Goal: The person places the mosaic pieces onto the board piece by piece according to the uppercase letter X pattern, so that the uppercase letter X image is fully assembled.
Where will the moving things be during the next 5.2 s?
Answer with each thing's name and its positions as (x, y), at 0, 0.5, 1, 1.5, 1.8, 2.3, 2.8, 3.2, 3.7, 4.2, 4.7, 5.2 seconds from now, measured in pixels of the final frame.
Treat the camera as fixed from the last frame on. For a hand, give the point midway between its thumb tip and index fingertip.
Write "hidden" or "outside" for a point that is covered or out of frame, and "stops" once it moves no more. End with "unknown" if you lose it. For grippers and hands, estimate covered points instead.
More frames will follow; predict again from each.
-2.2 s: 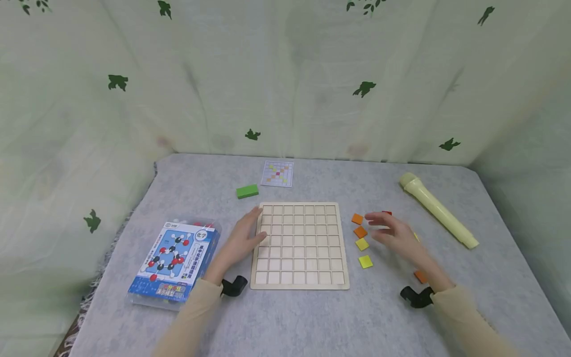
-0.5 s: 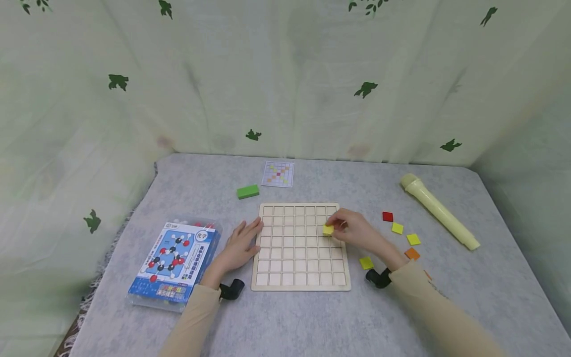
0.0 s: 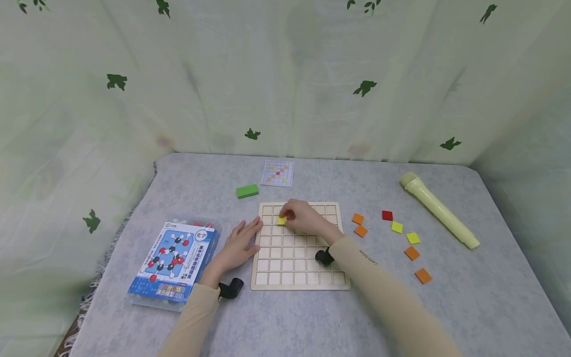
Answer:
orange square mosaic tile: (360, 231) (360, 231) (360, 231) (358, 232) (334, 222) (321, 219) stops
yellow square mosaic tile: (397, 227) (397, 227) (397, 227) (397, 227) (397, 227) (397, 227) (397, 227) (397, 227) (344, 224) (289, 230) stops
right hand: (275, 220) (275, 216) (343, 225) (351, 232) (326, 222) (315, 218) (376, 221) (388, 228) (336, 224) (281, 229) (296, 223) (347, 220)

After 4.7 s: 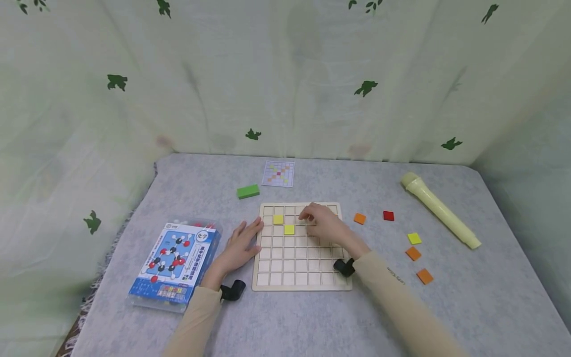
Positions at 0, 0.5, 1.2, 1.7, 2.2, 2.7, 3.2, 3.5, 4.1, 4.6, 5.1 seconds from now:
orange square mosaic tile: (360, 218) (360, 218) (314, 228) stops
red square mosaic tile: (389, 215) (389, 215) (389, 215) (389, 215) (389, 215) (389, 215) (373, 216) (325, 230) (301, 241) stops
right hand: (297, 223) (348, 220) (304, 229) (324, 225) (392, 237) (386, 221) (365, 218) (318, 231) (300, 238) (389, 240) (390, 249)

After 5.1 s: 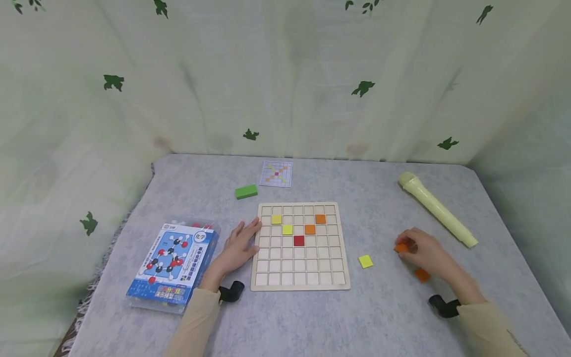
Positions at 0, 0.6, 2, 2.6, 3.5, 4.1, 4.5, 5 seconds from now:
orange square mosaic tile: (402, 247) (308, 242) (287, 252) stops
yellow square mosaic tile: (365, 261) hidden (365, 261) (324, 251) (311, 252) stops
orange square mosaic tile: (422, 276) (422, 276) (422, 276) (422, 276) (422, 276) (420, 273) (369, 260) (285, 264)
right hand: (388, 248) (299, 246) (355, 263) (315, 253) (371, 250) (408, 273) (359, 261) (275, 265)

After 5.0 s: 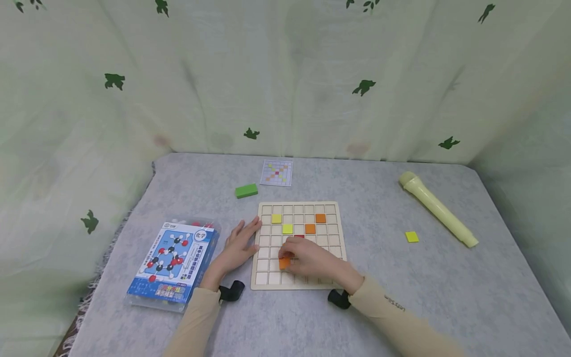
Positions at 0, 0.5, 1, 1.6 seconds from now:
right hand: (275, 264) (265, 265) (304, 246) (399, 239)

